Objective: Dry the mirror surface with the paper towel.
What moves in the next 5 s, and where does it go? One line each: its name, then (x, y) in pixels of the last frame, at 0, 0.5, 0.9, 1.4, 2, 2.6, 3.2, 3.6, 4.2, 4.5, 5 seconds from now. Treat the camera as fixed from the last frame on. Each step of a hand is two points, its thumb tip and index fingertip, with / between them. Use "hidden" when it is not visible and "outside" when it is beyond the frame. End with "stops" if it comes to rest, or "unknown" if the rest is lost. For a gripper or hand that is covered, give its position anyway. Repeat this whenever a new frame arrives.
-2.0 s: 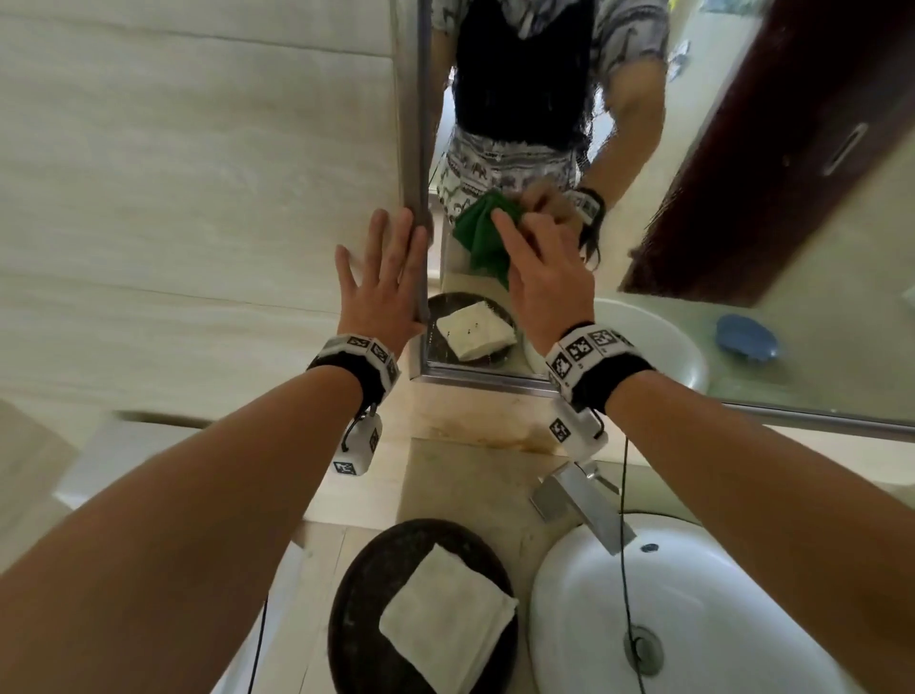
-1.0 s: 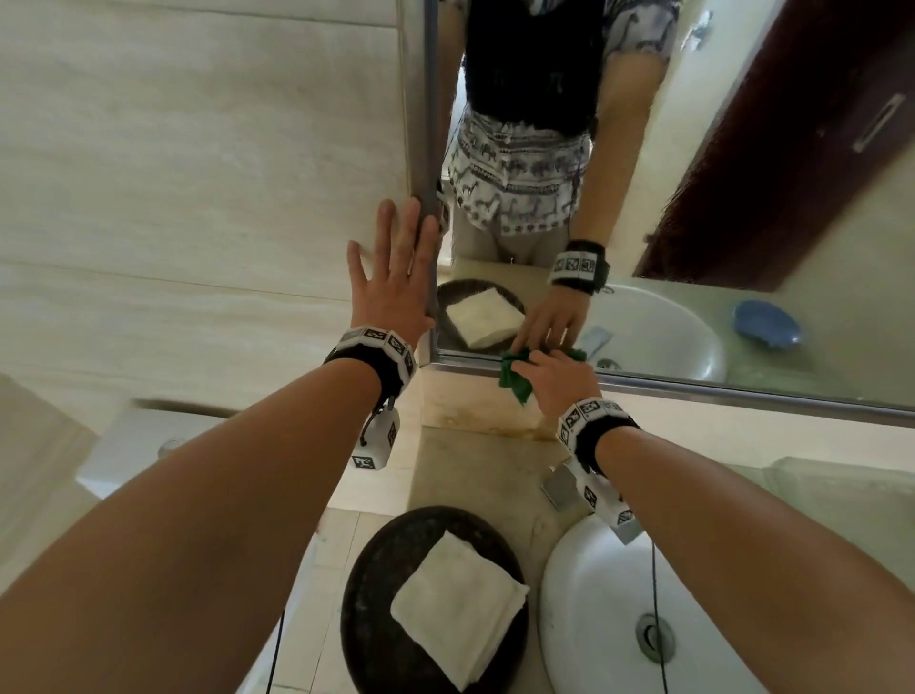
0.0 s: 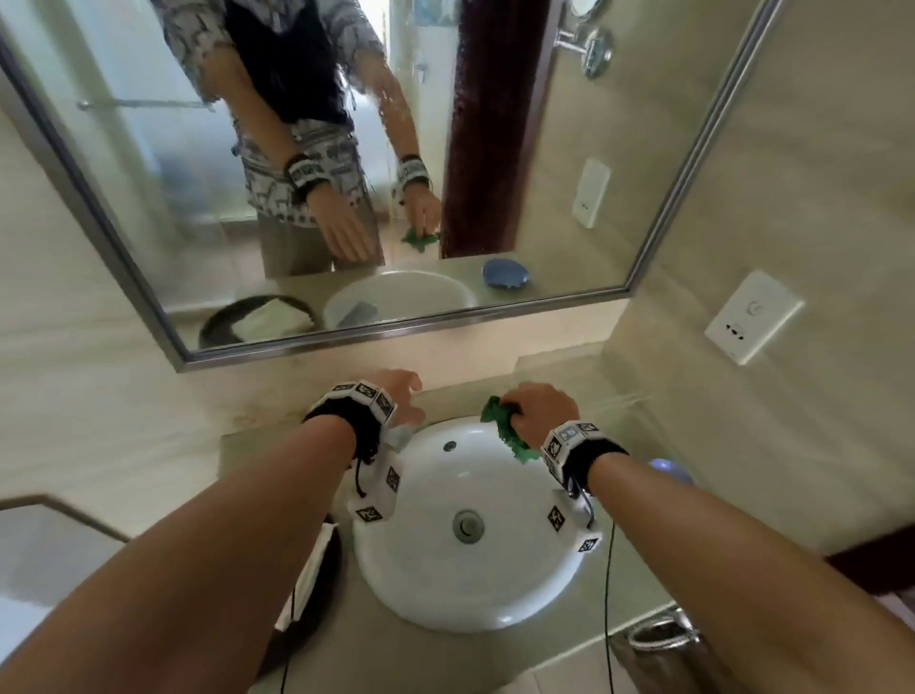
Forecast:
green rag: (506, 425) (622, 531) (623, 556) (629, 551) (629, 551) (629, 551) (629, 551) (629, 551) hidden hidden hidden
folded white paper towel: (307, 575) (307, 575) (307, 575) (307, 575) (307, 575) (287, 558) (295, 512) (350, 368) (612, 164) outside outside
left hand: (424, 418)/(414, 390) (540, 506)/(525, 480) (545, 543)/(528, 516) (416, 576)/(398, 547) (243, 599)/(208, 577) (255, 590)/(239, 583) (269, 506)/(268, 513) (342, 360)/(336, 358) (619, 100)/(589, 137) outside outside
right hand: (516, 411)/(499, 405) (642, 522)/(629, 520) (638, 547)/(629, 543) (498, 547)/(485, 531) (325, 584)/(324, 561) (279, 574)/(306, 552) (297, 514)/(314, 485) (360, 403)/(352, 349) (651, 183)/(625, 118) outside outside

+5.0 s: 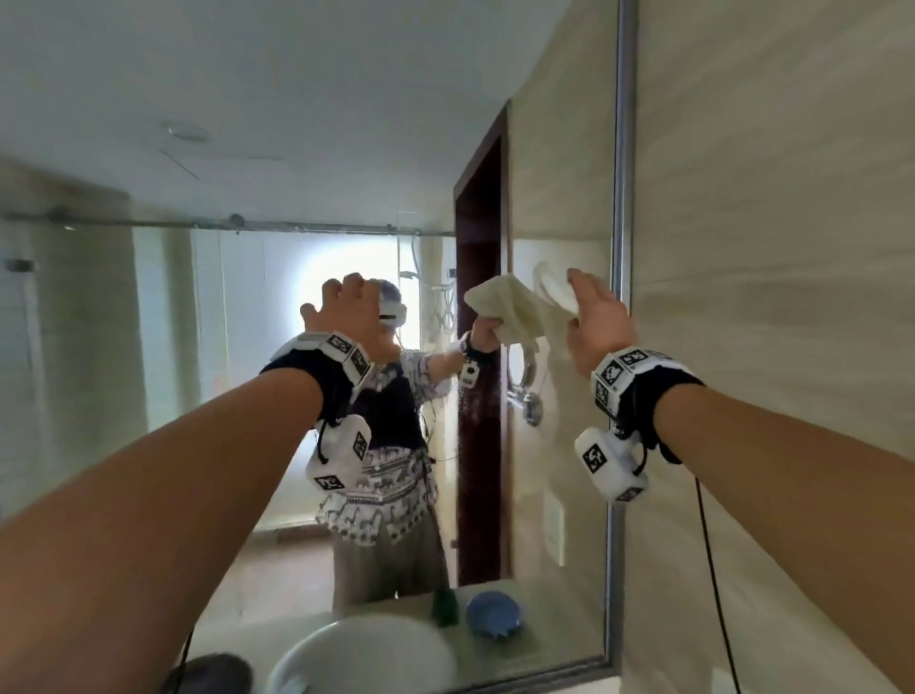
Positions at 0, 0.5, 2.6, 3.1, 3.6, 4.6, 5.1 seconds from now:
folded white paper towel: (555, 291) (523, 341) (558, 332) (499, 368) (519, 297) (455, 321) (428, 323)
left hand: (394, 333)/(377, 291) (412, 373)/(335, 303) (412, 386)/(335, 310) (412, 387)/(336, 311) (425, 391)/(339, 308) (395, 378)/(337, 312) (472, 336)/(445, 294)
right hand: (582, 320)/(574, 269) (501, 319)/(523, 291) (516, 314)/(550, 289) (466, 413)/(451, 370) (478, 272)/(510, 247) (439, 319)/(447, 274) (487, 311)/(476, 270)

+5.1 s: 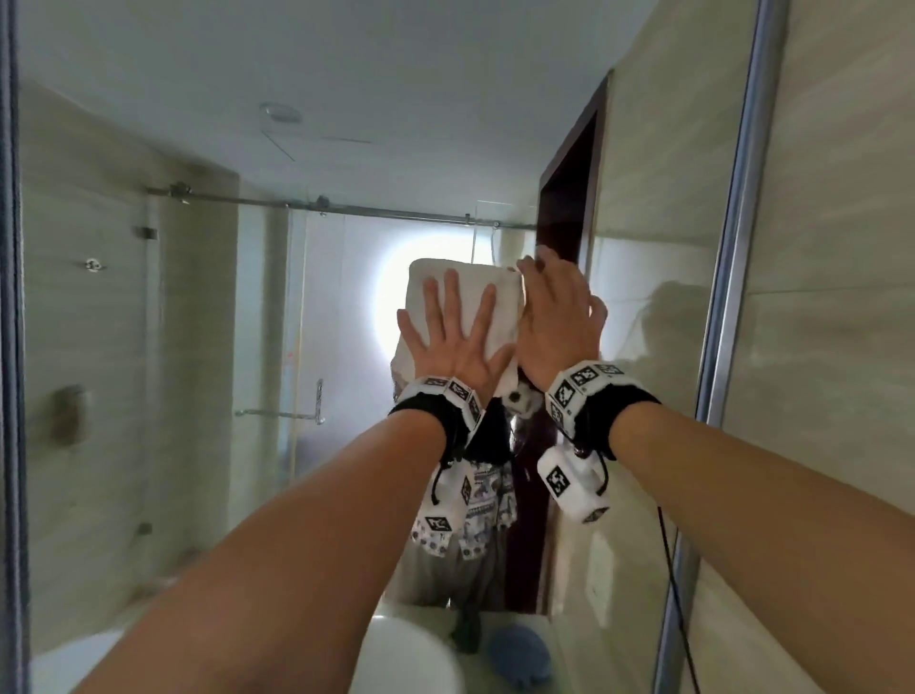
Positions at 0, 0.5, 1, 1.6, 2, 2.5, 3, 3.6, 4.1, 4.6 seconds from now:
folded white paper towel: (460, 318) (427, 314) (327, 319) (281, 317) (300, 323) (345, 324) (417, 323) (487, 309) (545, 312) (520, 365)
left hand: (512, 340)/(485, 284) (468, 343)/(452, 286) (376, 335)/(342, 281) (329, 335)/(298, 281) (347, 338)/(315, 286) (395, 353)/(375, 295) (431, 348)/(447, 294) (317, 392)/(230, 300) (325, 388)/(240, 298) (321, 393)/(234, 294)
right hand: (534, 310)/(525, 257) (533, 309)/(562, 270) (493, 317)/(524, 271) (401, 374)/(432, 282) (399, 374)/(430, 282) (410, 370)/(430, 287) (464, 357)/(454, 313) (457, 326)/(478, 283) (514, 276)/(564, 277) (459, 345)/(513, 319)

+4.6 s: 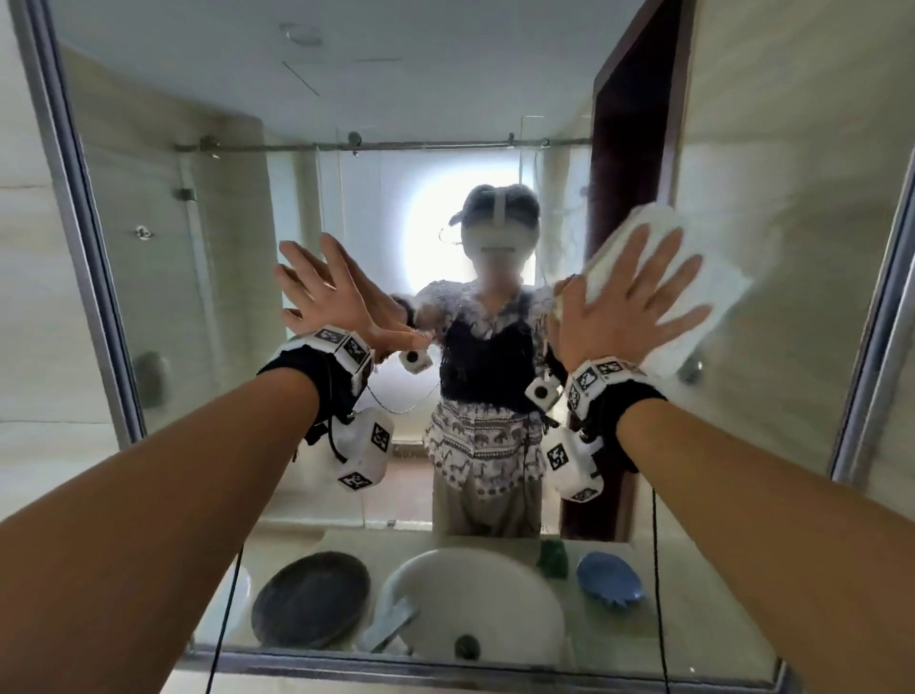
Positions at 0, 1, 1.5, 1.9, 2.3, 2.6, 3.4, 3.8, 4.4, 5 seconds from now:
folded white paper towel: (658, 289) (466, 198) (375, 311) (366, 192) (306, 259) (289, 315) (215, 206) (194, 310) (155, 201) (166, 322)
left hand: (431, 339)/(321, 236) (339, 327)/(269, 218) (307, 345)/(224, 220) (299, 352)/(223, 221) (213, 350)/(161, 235) (166, 362)/(86, 238) (157, 368)/(88, 239) (157, 367)/(96, 246) (98, 359)/(67, 216) (117, 381)/(86, 253)
right hand: (579, 273)/(647, 234) (394, 196)/(415, 131) (333, 375)/(306, 326) (305, 219)/(308, 155) (243, 293)/(245, 233) (247, 373)/(222, 322) (144, 218)/(160, 156) (138, 363)/(124, 312) (97, 247)/(93, 194) (116, 358)/(124, 304)

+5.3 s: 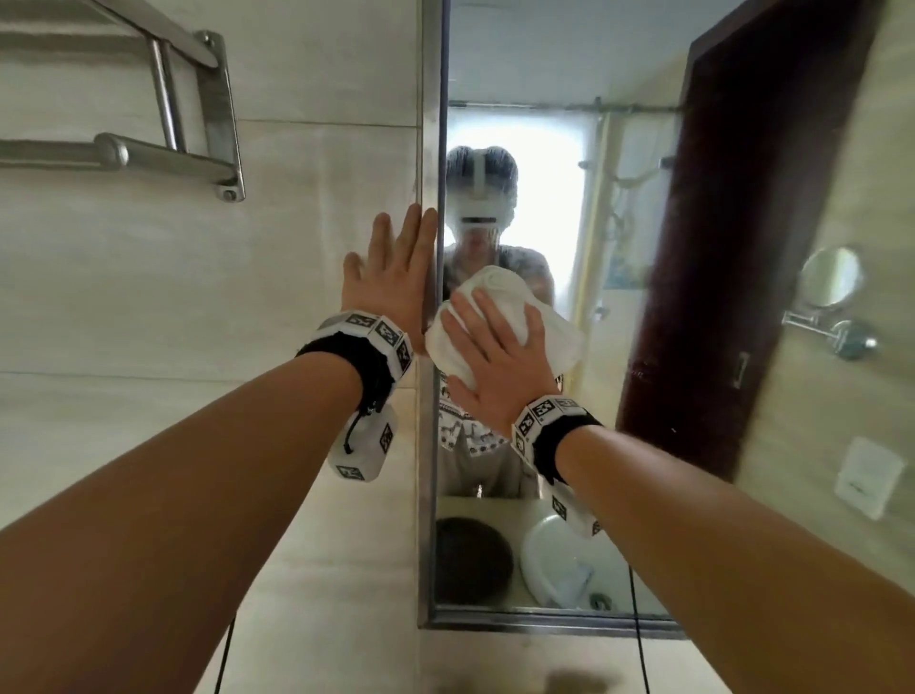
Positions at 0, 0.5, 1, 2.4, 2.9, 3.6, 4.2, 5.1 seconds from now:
folded white paper towel: (500, 329) (502, 341) (500, 355) (588, 379) (606, 353) (711, 337) (681, 323) (756, 335)
left hand: (456, 338)/(424, 215) (494, 347)/(472, 290) (537, 352)/(481, 305) (639, 419)/(636, 351) (673, 385)/(667, 313) (781, 367)/(793, 307) (719, 345)/(720, 285) (807, 373)/(808, 312)
right hand: (451, 378)/(451, 314) (486, 361)/(465, 301) (653, 377)/(728, 298) (649, 383)/(712, 311) (747, 389)/(841, 309) (738, 386)/(830, 317) (734, 397)/(832, 322) (856, 399)/outside

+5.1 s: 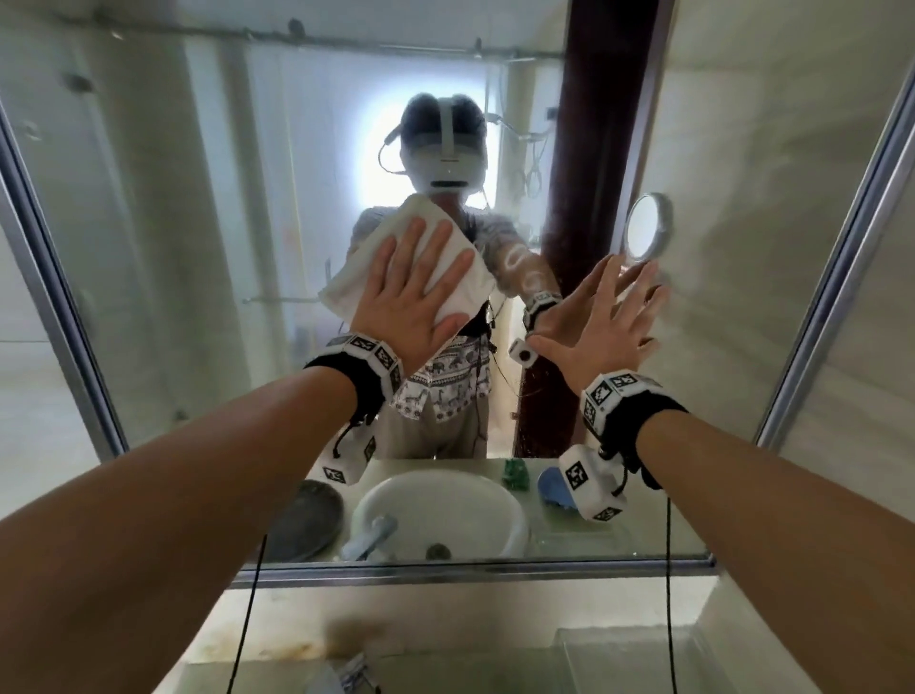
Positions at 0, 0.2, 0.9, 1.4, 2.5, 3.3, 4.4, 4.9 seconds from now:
folded white paper towel: (409, 275) (470, 250) (426, 291) (533, 236) (544, 288) (651, 288) (693, 259) (702, 267)
left hand: (464, 314)/(461, 249) (530, 294)/(525, 225) (467, 339)/(487, 277) (594, 281)/(597, 208) (561, 346)/(605, 289) (688, 345)/(719, 280) (731, 321)/(764, 250) (654, 272)/(646, 205)
right hand: (524, 339)/(619, 260) (522, 343)/(617, 264) (526, 353)/(616, 266) (616, 327)/(676, 257) (635, 352)/(730, 261) (722, 357)/(793, 264) (765, 341)/(791, 272) (655, 309)/(695, 225)

